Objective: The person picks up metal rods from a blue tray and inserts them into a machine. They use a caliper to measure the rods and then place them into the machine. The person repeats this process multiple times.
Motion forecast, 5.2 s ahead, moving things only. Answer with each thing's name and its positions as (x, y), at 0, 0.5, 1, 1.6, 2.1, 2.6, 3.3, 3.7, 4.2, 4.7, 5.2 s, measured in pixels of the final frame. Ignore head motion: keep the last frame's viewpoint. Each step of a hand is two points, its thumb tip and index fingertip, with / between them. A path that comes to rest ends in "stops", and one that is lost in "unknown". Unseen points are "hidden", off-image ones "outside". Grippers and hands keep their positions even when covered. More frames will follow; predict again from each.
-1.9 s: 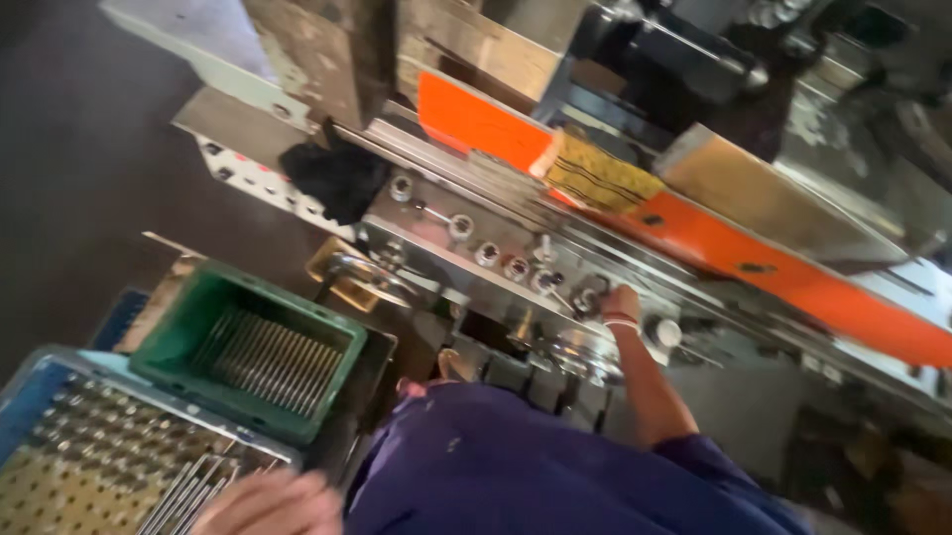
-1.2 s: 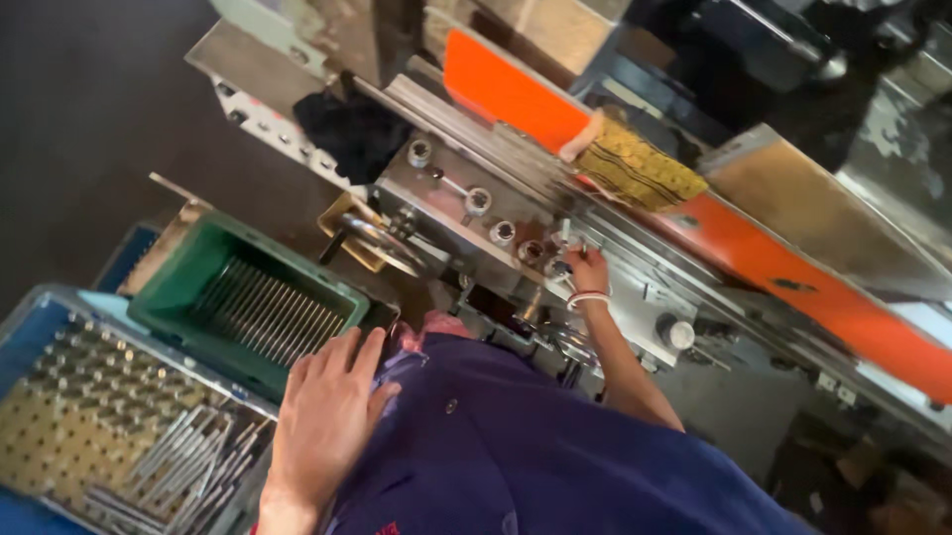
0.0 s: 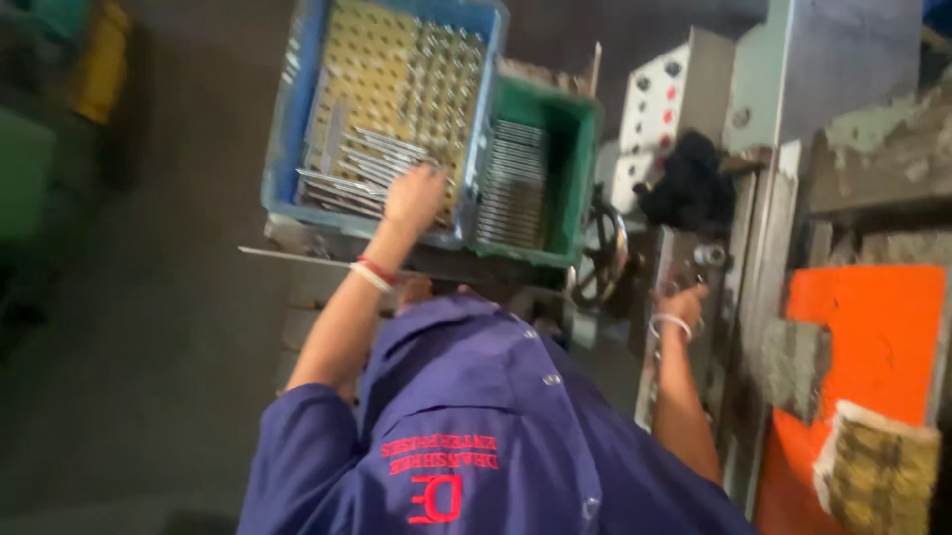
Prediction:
steel rod: hidden hidden (606, 210) (650, 278) (694, 363) (708, 443) (742, 486) (738, 505) (725, 504) (729, 523) (731, 527)
metal drive dog clamp: hidden hidden (594, 127) (665, 239) (714, 322) (744, 393) (791, 440) (787, 454) (770, 454) (775, 477) (777, 479)
long ball-tipped control lever: (699, 288) (679, 314) (796, 322) outside stops
left hand: (437, 191)/(438, 186) (438, 188)/(437, 166) (600, 138)/(602, 138) (676, 257)/(652, 244) (726, 340)/(718, 325) (763, 409)/(737, 406) (805, 462)/(765, 449) (807, 483)/(767, 464) (784, 485)/(764, 463) (789, 507)/(769, 483) (789, 509)/(768, 490)
right hand: (650, 294)/(704, 291) (659, 284)/(720, 278) (695, 284)/(739, 289) (817, 466)/(818, 470) outside outside outside outside outside outside outside

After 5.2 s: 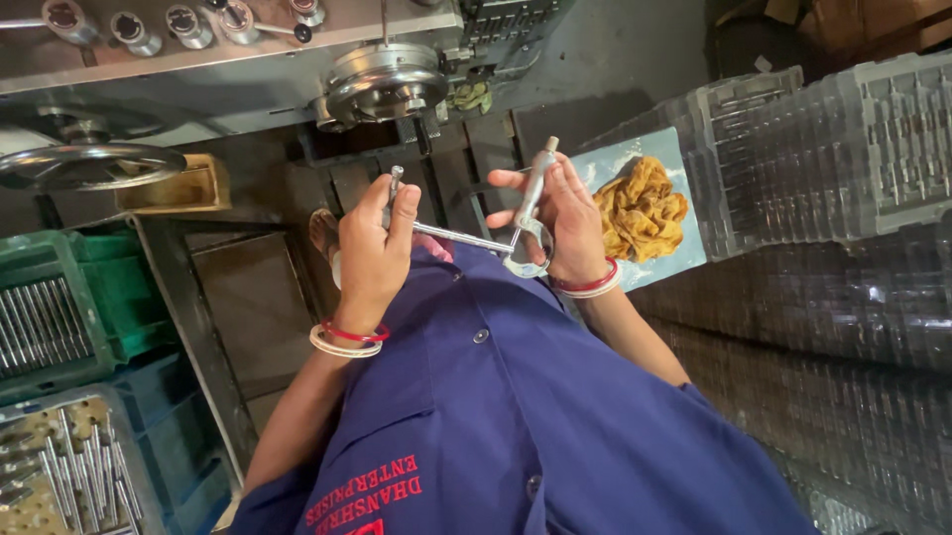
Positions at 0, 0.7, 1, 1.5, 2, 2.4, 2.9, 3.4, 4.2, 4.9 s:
steel rod: (452, 236) (465, 243) (468, 244) (469, 245) (472, 245) (472, 245) (468, 244) (466, 240) (488, 245) (493, 247)
metal drive dog clamp: (393, 195) (407, 200) (407, 201) (410, 201) (410, 202) (409, 202) (405, 199) (404, 196) (427, 201) (430, 201)
silver micrometer: (530, 213) (526, 212) (529, 213) (531, 212) (532, 212) (535, 211) (533, 209) (526, 208) (505, 198) (510, 198)
left hand: (416, 190)/(415, 194) (432, 195)/(427, 199) (430, 198)/(421, 194) (434, 197)/(422, 192) (436, 197)/(425, 198) (434, 196)/(429, 201) (429, 193)/(425, 196) (427, 190)/(422, 189) (447, 199)/(437, 187) (451, 197)/(443, 187)
right hand: (563, 160)/(533, 159) (557, 162)/(515, 157) (562, 156)/(524, 163) (559, 161)/(531, 166) (559, 158)/(529, 164) (562, 160)/(526, 163) (560, 160)/(526, 166) (550, 158)/(515, 166) (532, 158)/(502, 145) (543, 153)/(506, 150)

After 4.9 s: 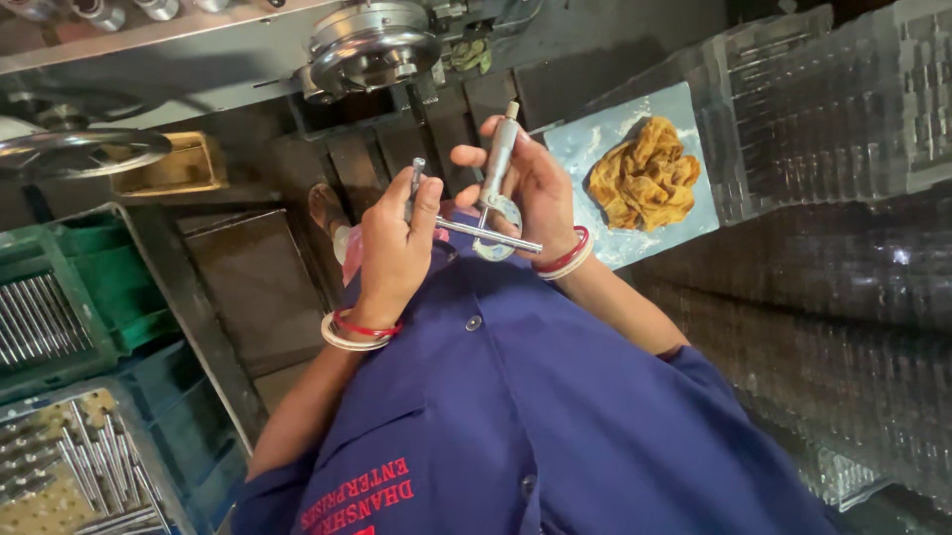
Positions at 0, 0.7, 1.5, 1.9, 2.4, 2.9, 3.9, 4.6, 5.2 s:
steel rod: (482, 233) (483, 230) (361, 186) (169, 253) (76, 408) (82, 370) (93, 298) hidden hidden
metal drive dog clamp: (414, 187) (415, 184) (265, 175) (95, 301) (47, 425) outside (11, 289) (13, 307) outside
silver micrometer: (495, 181) (493, 182) (583, 189) hidden hidden hidden hidden hidden hidden
short ball-tipped control lever: hidden hidden hidden hidden (270, 47) (331, 57) (324, 113) stops
left hand: (435, 182)/(428, 171) (437, 180)/(440, 188) (290, 164)/(296, 178) (138, 273)/(127, 290) (73, 404)/(34, 411) outside outside/(34, 260) outside/(11, 288) outside
right hand: (532, 130)/(492, 129) (523, 133)/(489, 133) (576, 184)/(590, 170) (504, 103)/(503, 95) (382, 14)/(387, 13) (280, 84)/(268, 64) (43, 237)/(72, 255) (56, 242)/(81, 266) (33, 331)/(61, 343)

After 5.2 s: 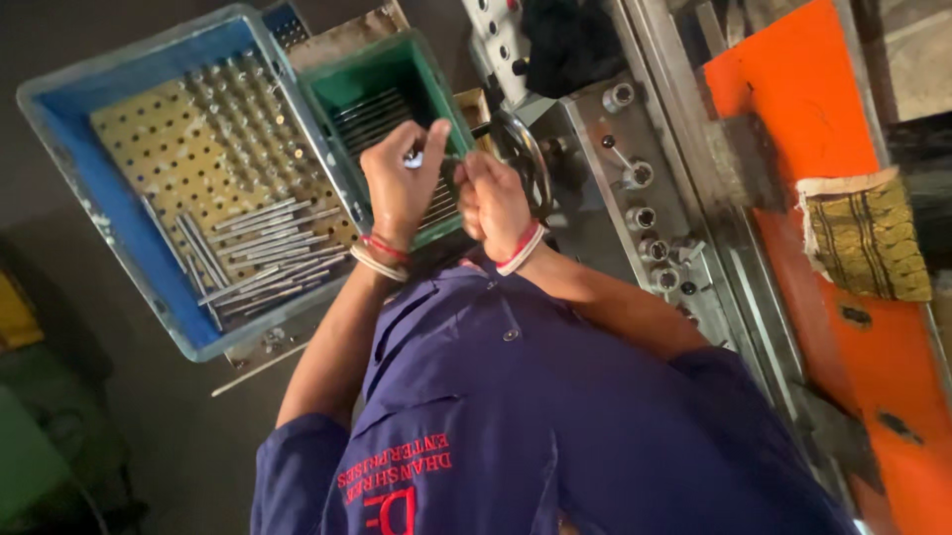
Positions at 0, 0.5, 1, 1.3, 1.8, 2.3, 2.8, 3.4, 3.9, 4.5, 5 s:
steel rod: hidden (358, 191) (377, 98) hidden hidden hidden hidden hidden hidden hidden hidden
steel rod: hidden hidden hidden hidden hidden hidden (518, 113) (548, 122) (509, 65) (501, 93) (494, 119)
metal drive dog clamp: (416, 156) (308, 167) (185, 225) hidden hidden hidden (491, 66) (530, 89) (509, 60) (526, 99) (536, 102)
thin metal applicator stick: hidden hidden hidden hidden hidden hidden hidden hidden (550, 158) (601, 113) (611, 93)
long ball-tipped control lever: (620, 156) (620, 156) (620, 156) (620, 156) (661, 107) (669, 48) outside stops
left hand: (449, 129)/(428, 153) (309, 132)/(327, 160) (207, 198)/(211, 206) (286, 186)/(273, 185) (315, 185)/(304, 180) (367, 145)/(361, 148) (505, 80)/(514, 89) (526, 66)/(538, 75) (535, 54)/(534, 50) (554, 75)/(540, 107) (564, 85)/(546, 117)
right hand: (474, 160)/(468, 183) (380, 193)/(375, 183) (408, 101)/(401, 98) (408, 113)/(400, 106) (648, 123)/(650, 111) (642, 66)/(644, 68) (554, 118)/(536, 128) (576, 148)/(586, 160) (537, 166)/(549, 157) (568, 151)/(575, 133) (572, 147)/(579, 133)

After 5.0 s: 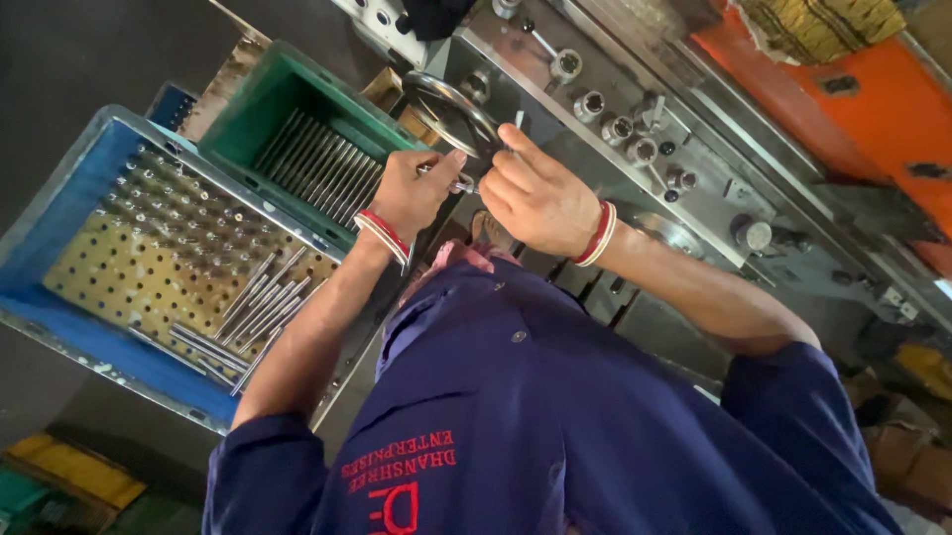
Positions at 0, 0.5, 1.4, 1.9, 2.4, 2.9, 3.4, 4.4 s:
steel rod: (414, 210) (419, 237) (591, 116) (715, 29) outside outside outside outside
metal drive dog clamp: (443, 175) (439, 167) (495, 184) outside hidden hidden hidden outside
thin metal applicator stick: (507, 146) (497, 181) (521, 216) hidden hidden hidden hidden hidden
left hand: (461, 151)/(459, 183) (452, 139)/(451, 175) (533, 163)/(512, 190) outside outside outside outside outside
right hand: (497, 205)/(496, 191) (498, 202)/(492, 190) (519, 221)/(529, 243) outside outside outside outside outside

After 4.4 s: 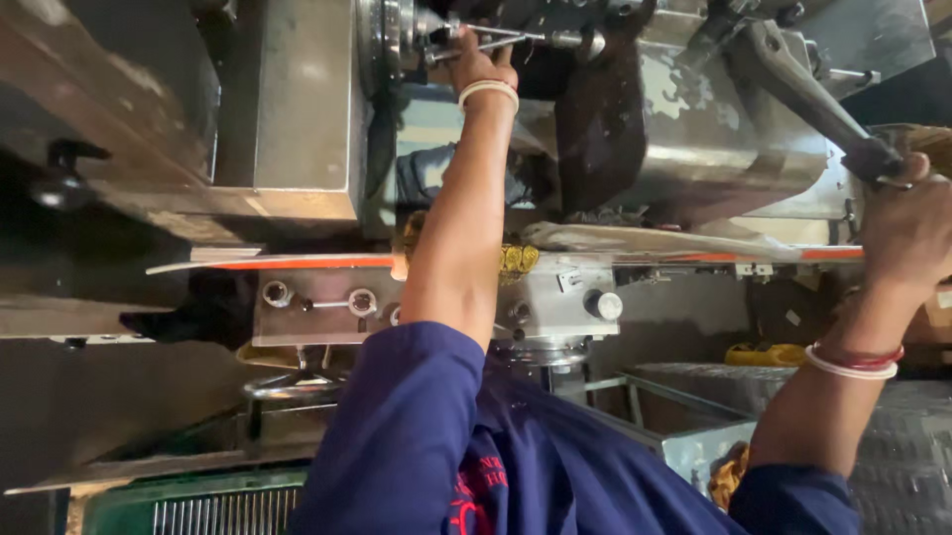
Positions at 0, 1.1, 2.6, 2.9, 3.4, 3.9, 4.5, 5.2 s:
steel rod: (483, 48) hidden hidden hidden outside (168, 522) hidden hidden
metal drive dog clamp: (439, 58) hidden outside outside outside hidden hidden outside
long ball-tipped control lever: (330, 305) (330, 305) (330, 305) (330, 305) (330, 305) (330, 305) (330, 305) (352, 301)
right hand: (900, 146)/(903, 179) (437, 372)/(427, 334) (223, 504)/(235, 523) outside outside (174, 500)/(174, 500) (272, 463)/(269, 460) (355, 296)/(362, 292)

